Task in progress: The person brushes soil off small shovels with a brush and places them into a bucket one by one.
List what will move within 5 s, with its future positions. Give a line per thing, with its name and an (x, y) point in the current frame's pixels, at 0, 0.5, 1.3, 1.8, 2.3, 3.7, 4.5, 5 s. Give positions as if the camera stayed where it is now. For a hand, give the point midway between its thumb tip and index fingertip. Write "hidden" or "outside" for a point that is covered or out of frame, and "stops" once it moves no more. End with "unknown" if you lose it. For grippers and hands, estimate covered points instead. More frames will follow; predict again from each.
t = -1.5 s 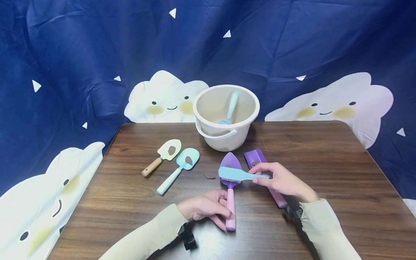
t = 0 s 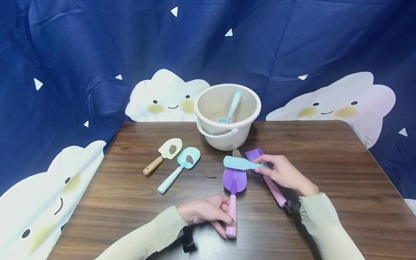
light blue brush: (246, 165) (248, 157) (243, 176) (243, 174) (248, 163) (249, 174) (250, 159) (243, 177)
right hand: (258, 167) (261, 161) (257, 178) (256, 175) (261, 167) (262, 176) (264, 164) (257, 178)

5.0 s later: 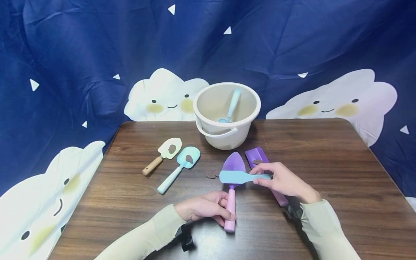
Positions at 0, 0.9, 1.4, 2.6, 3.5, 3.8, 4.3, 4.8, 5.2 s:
light blue brush: (243, 177) (249, 157) (245, 174) (247, 158) (245, 170) (247, 162) (248, 159) (245, 174) (247, 166)
right hand: (257, 178) (262, 161) (260, 176) (261, 162) (259, 172) (260, 165) (261, 163) (259, 176) (260, 168)

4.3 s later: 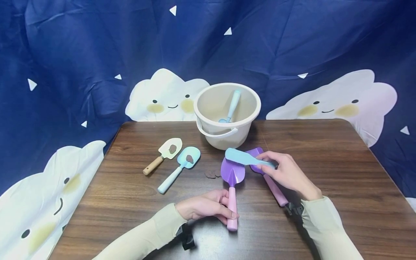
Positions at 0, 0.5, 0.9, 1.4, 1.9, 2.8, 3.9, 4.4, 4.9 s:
light blue brush: (248, 159) (245, 174) (247, 165) (250, 156) (256, 152) (259, 150) (249, 165) (244, 171) (246, 166)
pointed purple shovel with pink handle: (232, 189) (232, 189) (233, 190) (233, 191) (231, 190) (227, 189) (227, 181) stops
left hand: (239, 211) (239, 210) (241, 212) (240, 213) (238, 211) (238, 210) (237, 199) (239, 198) (238, 195)
right hand: (261, 163) (259, 175) (260, 168) (265, 160) (270, 156) (274, 156) (263, 169) (259, 173) (260, 169)

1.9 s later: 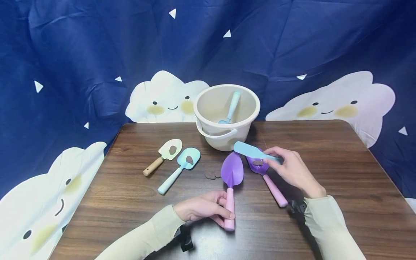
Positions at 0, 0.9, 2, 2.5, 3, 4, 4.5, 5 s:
light blue brush: (255, 152) (258, 151) (248, 166) (244, 172) (245, 166) (245, 161) (242, 172) (248, 157)
pointed purple shovel with pink handle: (230, 190) (226, 189) (226, 182) (227, 182) (229, 182) (231, 188) (233, 190) (233, 192)
left hand: (237, 212) (237, 211) (236, 199) (238, 199) (238, 195) (240, 204) (243, 208) (242, 210)
right hand: (269, 157) (273, 157) (262, 169) (258, 174) (259, 169) (261, 165) (257, 173) (262, 162)

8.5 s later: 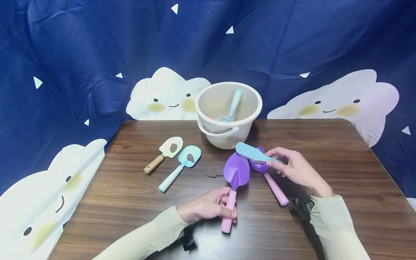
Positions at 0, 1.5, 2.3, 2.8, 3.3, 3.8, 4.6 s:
light blue brush: (257, 155) (255, 155) (255, 172) (257, 172) (258, 155) (258, 153) (247, 174)
right hand: (270, 161) (268, 159) (269, 172) (270, 172) (271, 159) (271, 159) (262, 175)

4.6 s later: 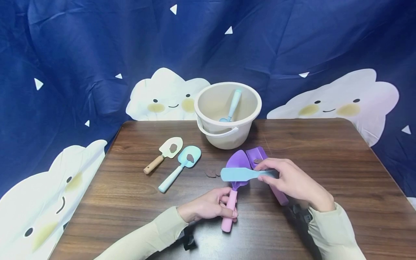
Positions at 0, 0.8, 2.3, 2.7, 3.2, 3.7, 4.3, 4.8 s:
light blue brush: (246, 174) (257, 154) (257, 163) (258, 152) (249, 168) (247, 170) (254, 155) (254, 173)
right hand: (261, 175) (272, 159) (270, 166) (272, 158) (263, 170) (260, 171) (269, 160) (268, 172)

